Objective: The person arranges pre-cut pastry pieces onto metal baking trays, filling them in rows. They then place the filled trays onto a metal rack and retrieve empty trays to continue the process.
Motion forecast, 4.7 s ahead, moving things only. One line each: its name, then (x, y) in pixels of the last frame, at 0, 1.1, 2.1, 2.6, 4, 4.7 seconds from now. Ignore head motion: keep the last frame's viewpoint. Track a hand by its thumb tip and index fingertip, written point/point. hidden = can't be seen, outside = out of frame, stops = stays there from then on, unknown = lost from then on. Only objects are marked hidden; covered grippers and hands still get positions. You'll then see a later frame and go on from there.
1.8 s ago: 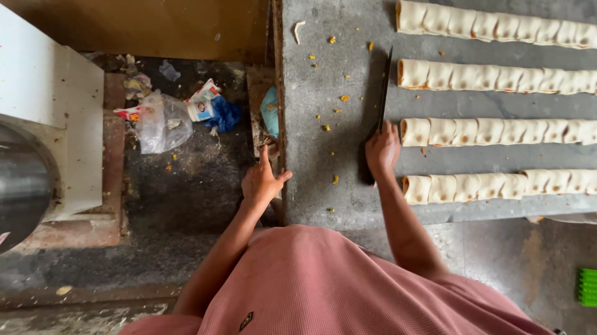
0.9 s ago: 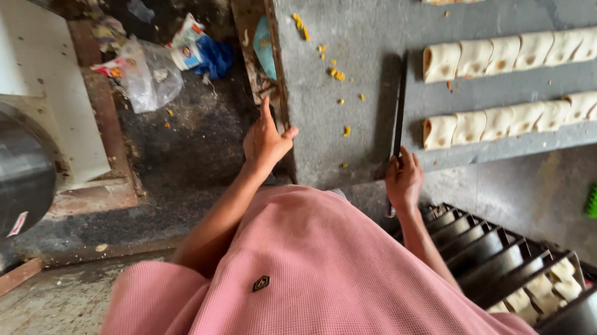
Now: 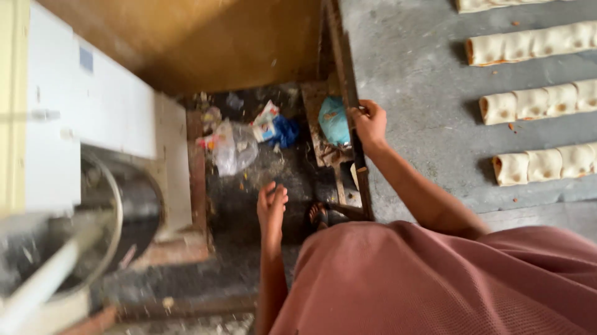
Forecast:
metal baking tray: hidden hidden outside outside outside (470, 185)
left hand: (279, 187)/(273, 182) (440, 146)/(437, 127) outside outside outside (477, 240)/(453, 207)
right hand: (352, 109)/(355, 102) outside outside outside outside outside

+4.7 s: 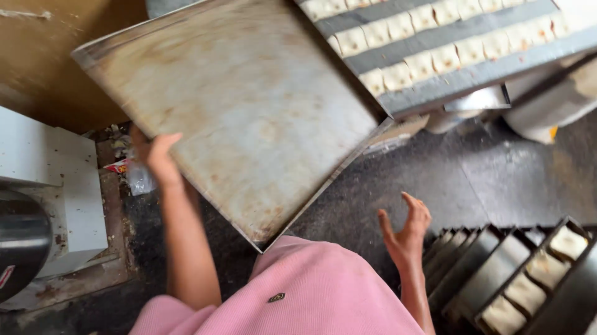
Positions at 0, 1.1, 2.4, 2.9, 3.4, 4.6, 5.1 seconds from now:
metal baking tray: (238, 116) (192, 106) stops
square pastry piece: (372, 83) (372, 83) (220, 135) (231, 143) (226, 144) stops
square pastry piece: (396, 76) (396, 76) (261, 113) (254, 131) (261, 130) stops
square pastry piece: (333, 46) (333, 46) (333, 46) (333, 46) (333, 46) (217, 109) (221, 118)
square pastry piece: (352, 41) (352, 41) (352, 41) (352, 41) (352, 41) (243, 101) (246, 104)
left hand: (171, 134)/(149, 111) (252, 102)/(238, 101) (225, 146)/(226, 130) (227, 150)/(231, 131) (267, 77)/(260, 58) (225, 121)/(222, 101) (250, 51)/(244, 34)
right hand: (381, 212)/(404, 193) (318, 99)/(308, 80) (274, 121)/(264, 110) (262, 133)/(247, 127) (288, 55)/(281, 42) (249, 112)/(235, 103) (282, 23)/(278, 14)

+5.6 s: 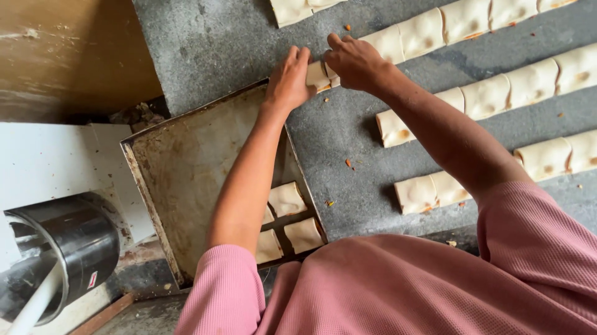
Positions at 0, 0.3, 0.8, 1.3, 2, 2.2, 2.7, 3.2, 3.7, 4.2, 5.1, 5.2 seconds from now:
square pastry piece: (315, 77) (271, 128) (250, 164) (245, 169) (245, 169) (245, 169) (245, 169) (247, 168) (241, 172) (241, 173) (284, 131) (284, 131)
square pastry piece: (340, 67) (307, 121) (272, 162) stops
square pastry piece: (291, 10) (291, 10) (291, 10) (291, 10) (269, 39) (234, 122) (233, 131) (222, 130) (222, 130) (222, 130) (235, 131) (235, 131)
square pastry piece: (325, 3) (325, 3) (325, 3) (325, 3) (302, 19) (266, 106) (261, 122) (256, 121) (256, 121) (256, 121) (261, 118) (265, 115)
left hand: (311, 88)/(306, 63) (269, 142)/(261, 117) (248, 174)/(244, 152) (281, 36)/(270, 5) (273, 50)/(253, 27) (233, 132)/(231, 101) (232, 141)/(226, 111) (239, 181)/(229, 156) (232, 185)/(233, 165) (234, 182)/(230, 164) (230, 139)/(223, 116) (230, 141)/(225, 117)
right hand: (346, 73)/(335, 61) (318, 134)/(305, 113) (278, 170)/(258, 149) (317, 2)/outside (306, 30)/(298, 10) (272, 115)/(255, 99) (262, 131)/(244, 112) (271, 175)/(262, 154) (319, 212)/(317, 193) (288, 230)/(286, 212) (264, 125)/(243, 97) (268, 121)/(250, 96)

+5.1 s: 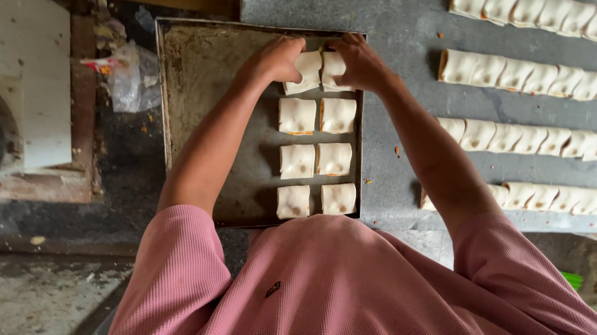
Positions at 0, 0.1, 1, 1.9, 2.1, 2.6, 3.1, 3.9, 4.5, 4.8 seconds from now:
metal baking tray: (261, 126) (261, 126) (261, 126) (320, 109) (324, 109) (329, 109) stops
square pastry piece: (303, 73) (303, 72) (360, 50) stops
square pastry piece: (336, 72) (337, 71) (397, 53) stops
square pastry piece: (427, 198) (427, 198) (427, 198) (427, 198) (427, 198) (441, 194) (433, 197) (289, 180) (281, 180) (279, 181)
square pastry piece: (463, 195) (463, 195) (463, 195) (463, 195) (463, 195) (473, 196) (456, 196) (380, 186) (311, 179) (309, 181)
left hand: (296, 78)/(300, 51) (297, 80)/(300, 54) (261, 99)/(249, 74) (242, 151)/(237, 149) (263, 152)/(249, 132) (439, 206)/(452, 185) (434, 204)/(446, 187) (289, 194)/(294, 174) (270, 184)/(283, 169) (266, 184)/(279, 164)
right hand: (336, 80)/(331, 42) (338, 79)/(333, 46) (364, 124)/(372, 104) (480, 190)/(490, 181) (486, 196)/(493, 181) (474, 202)/(465, 181) (466, 195)/(457, 188) (382, 200)/(377, 179) (315, 188)/(299, 166) (313, 190)/(299, 168)

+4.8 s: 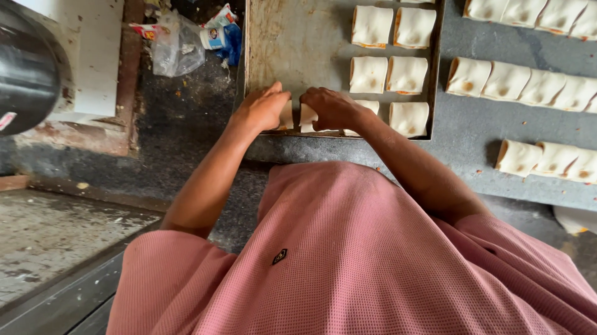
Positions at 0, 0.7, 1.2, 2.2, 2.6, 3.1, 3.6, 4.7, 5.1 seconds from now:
square pastry piece: (468, 76) (468, 76) (463, 83) (287, 70) (282, 67) (278, 59) stops
square pastry piece: (506, 82) (506, 82) (485, 85) (316, 76) (315, 72) (321, 66) stops
square pastry piece: (485, 7) (485, 7) (485, 7) (485, 7) (485, 7) (485, 7) (486, 5) (285, 25) (286, 17)
square pastry piece: (521, 10) (521, 10) (521, 10) (521, 10) (521, 10) (521, 10) (509, 10) (326, 32) (326, 24)
left hand: (269, 116)/(284, 98) (429, 78)/(442, 48) (451, 83)/(465, 62) (280, 73)/(289, 55) (280, 73)/(284, 43) (399, 18)/outside (473, 18)/outside (281, 36)/(291, 11) (284, 30)/outside
right hand: (316, 125)/(303, 102) (523, 66)/(528, 46) (493, 85)/(490, 72) (318, 87)/(305, 60) (318, 82)/(310, 49) (486, 10)/outside (506, 9)/outside (326, 41)/(315, 13) (339, 29)/outside

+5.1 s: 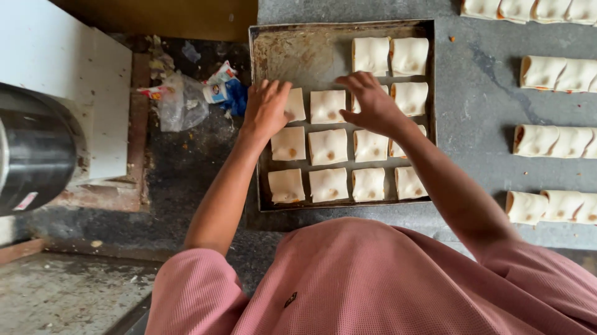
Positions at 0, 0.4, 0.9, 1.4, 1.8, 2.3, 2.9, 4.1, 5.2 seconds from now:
metal baking tray: (344, 116) (344, 116) (344, 116) (344, 116) (344, 116) (344, 116) (344, 116) (389, 170) outside
square pastry piece: (479, 7) (479, 7) (487, 0) (477, 12) (373, 41) (293, 72) (278, 62) stops
square pastry piece: (516, 9) (516, 9) (520, 1) (516, 3) (472, 33) (322, 70) (324, 61) stops
left hand: (290, 115)/(287, 88) (350, 76)/(353, 38) (473, 10)/outside (467, 16)/outside (365, 57)/(378, 18) (285, 82)/(291, 65) (258, 102)/(240, 89) (298, 146)/(275, 158) (478, 307)/(470, 290)
right hand: (340, 115)/(336, 81) (463, 94)/(489, 60) (517, 14)/outside (502, 20)/outside (474, 42)/(469, 15) (329, 80)/(313, 59) (421, 52)/(427, 40) (500, 219)/(487, 216) outside

